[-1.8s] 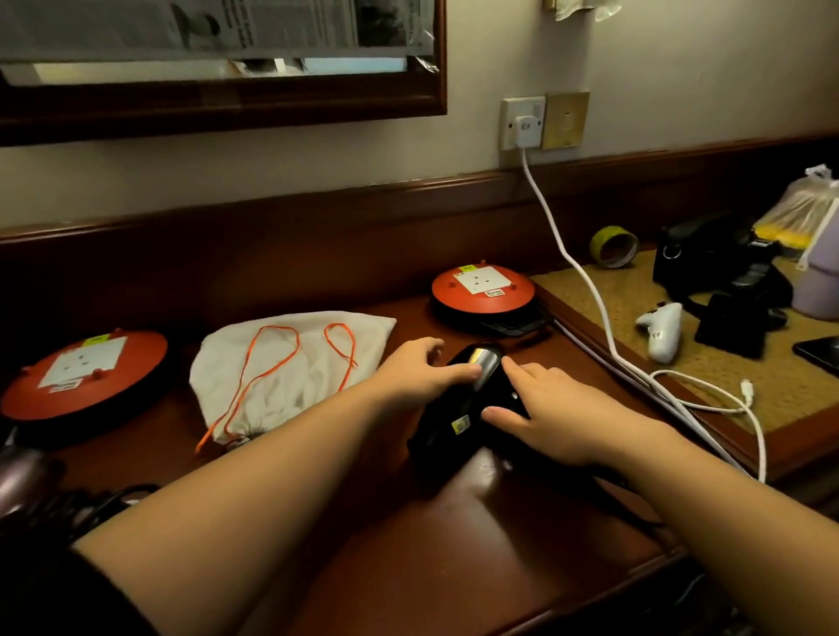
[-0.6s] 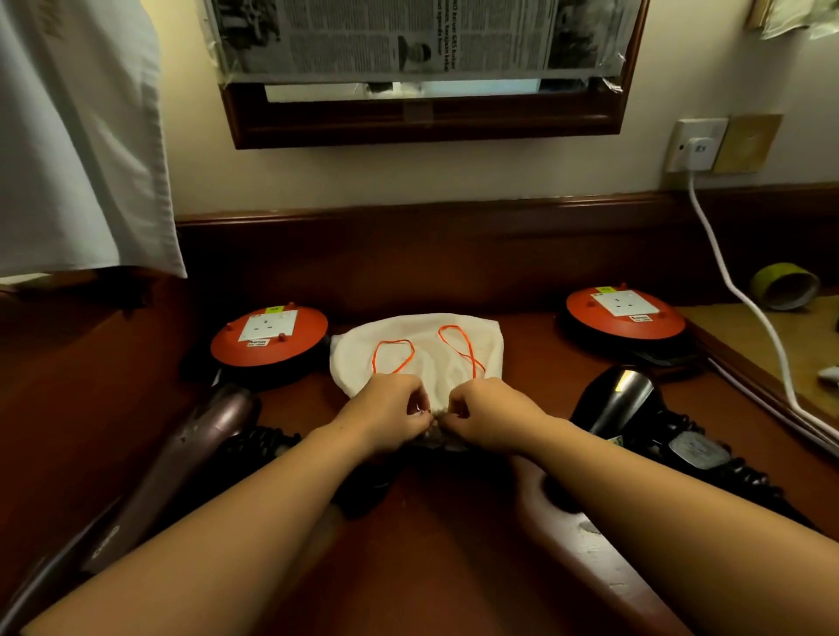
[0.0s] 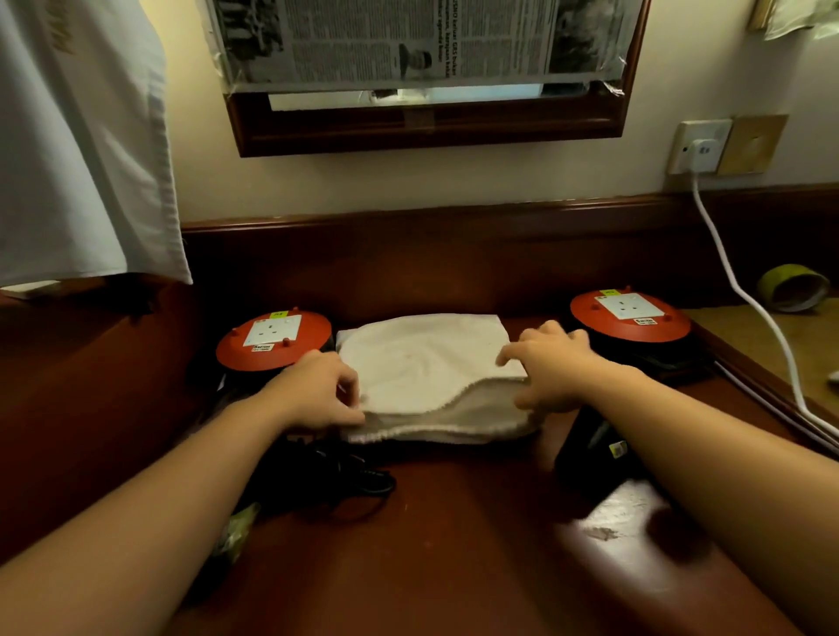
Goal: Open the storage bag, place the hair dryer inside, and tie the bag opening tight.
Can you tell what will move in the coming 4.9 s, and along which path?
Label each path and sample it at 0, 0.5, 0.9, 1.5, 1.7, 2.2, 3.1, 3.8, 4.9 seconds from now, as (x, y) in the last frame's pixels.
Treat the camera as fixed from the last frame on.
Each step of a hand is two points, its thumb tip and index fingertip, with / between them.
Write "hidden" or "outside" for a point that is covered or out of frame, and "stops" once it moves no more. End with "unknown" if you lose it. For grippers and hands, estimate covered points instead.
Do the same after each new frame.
white cloth bag with orange drawstrings: (426, 371) (427, 365) (429, 373) (441, 383) (441, 383) (423, 371) (439, 370) (439, 384) (454, 391)
black hair dryer with coiled cord: (616, 439) (616, 439) (616, 439) (713, 452) (672, 450) (526, 406) (492, 407) (492, 407) hidden
left hand: (365, 414)/(346, 408) (403, 404)/(391, 381) (507, 442)/(498, 420) (614, 464)/(600, 418) (570, 473)/(566, 421) (403, 406)/(401, 411) (407, 383)/(402, 381) (344, 436)/(348, 419) (371, 450)/(356, 444)
right hand: (513, 395)/(498, 365) (456, 419)/(476, 409) (580, 428)/(576, 357) (675, 497)/(666, 398) (663, 496)/(659, 400) (546, 451)/(542, 364) (516, 393)/(544, 368) (531, 534)/(535, 399) (531, 424)/(565, 436)

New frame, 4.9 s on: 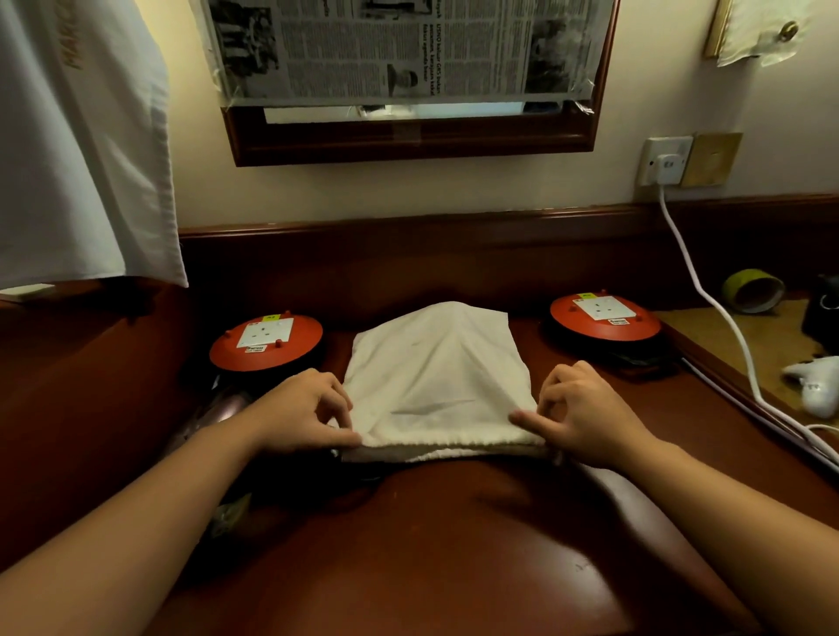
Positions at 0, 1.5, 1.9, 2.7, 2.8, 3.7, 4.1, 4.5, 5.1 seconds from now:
white cloth bag with orange drawstrings: (439, 382) (441, 349) (441, 358) (445, 355) (443, 354) (436, 361) stops
metallic purple hair dryer with coiled cord: (216, 417) (216, 417) (216, 417) (216, 417) (216, 417) (199, 469) (240, 453) (399, 411) (407, 397)
left hand: (362, 440)/(348, 436) (427, 351)/(400, 325) (432, 361)/(420, 336) (443, 351)/(413, 323) (438, 358)/(405, 323) (241, 444)/(189, 396) (274, 430)/(250, 391) (353, 376)/(363, 382) (409, 390)/(412, 372)
right hand: (511, 413)/(543, 426) (428, 356)/(455, 321) (436, 340)/(468, 336) (444, 351)/(465, 335) (441, 353)/(465, 335) (234, 496)/(266, 426) (277, 477)/(289, 403) (458, 432)/(447, 395) (485, 388)/(467, 398)

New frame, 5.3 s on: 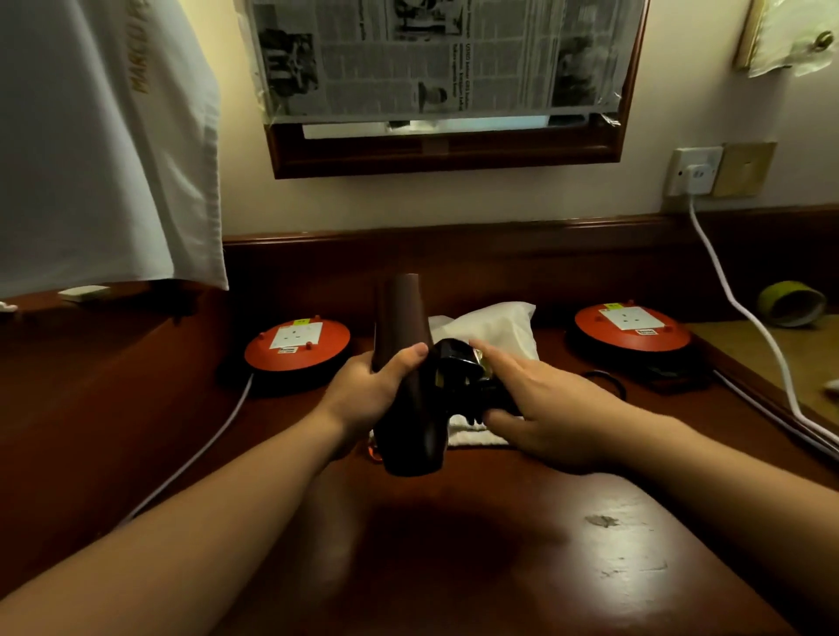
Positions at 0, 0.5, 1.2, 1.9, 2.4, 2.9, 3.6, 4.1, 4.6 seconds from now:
white cloth bag with orange drawstrings: (482, 341) (482, 341) (459, 366) (453, 357) (448, 358) (457, 353) (463, 380) (477, 385) (478, 380)
metallic purple hair dryer with coiled cord: (417, 387) (428, 404) (422, 497) (411, 436) (404, 435) (408, 447) (440, 459) stops
left hand: (424, 346)/(423, 358) (392, 365)/(409, 388) (399, 383)/(398, 388) (374, 398)/(376, 406) (396, 386)/(391, 397) (444, 363)/(419, 376) (434, 427)/(418, 426) (435, 425)/(423, 421) (439, 419)/(417, 418)
right hand: (476, 412)/(465, 339) (499, 444)/(481, 355) (519, 512)/(466, 439) (478, 457)/(456, 387) (472, 455)/(448, 392) (465, 450)/(443, 393) (579, 426)/(557, 415) (595, 447)/(585, 440) (591, 458)/(599, 443)

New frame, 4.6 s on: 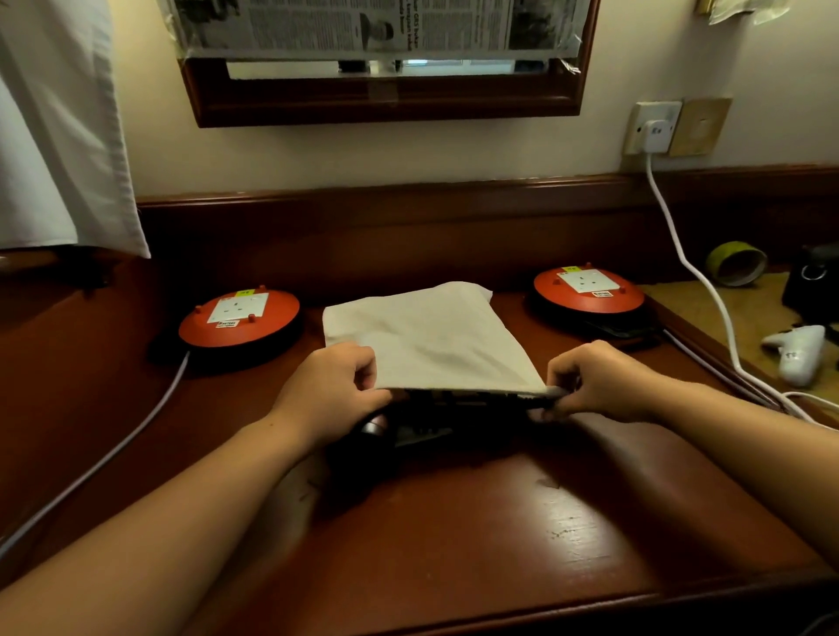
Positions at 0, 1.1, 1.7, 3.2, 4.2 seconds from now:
white cloth bag with orange drawstrings: (426, 348) (417, 355) (415, 308) (394, 351) (391, 346)
left hand: (389, 390)/(364, 390) (309, 425)/(305, 426) (232, 251)/(208, 285) (230, 414)/(216, 450) (359, 424)/(346, 432)
right hand: (545, 421)/(552, 406) (539, 406)/(541, 401) (592, 213)/(602, 241) (570, 384)/(588, 406) (437, 415)/(450, 420)

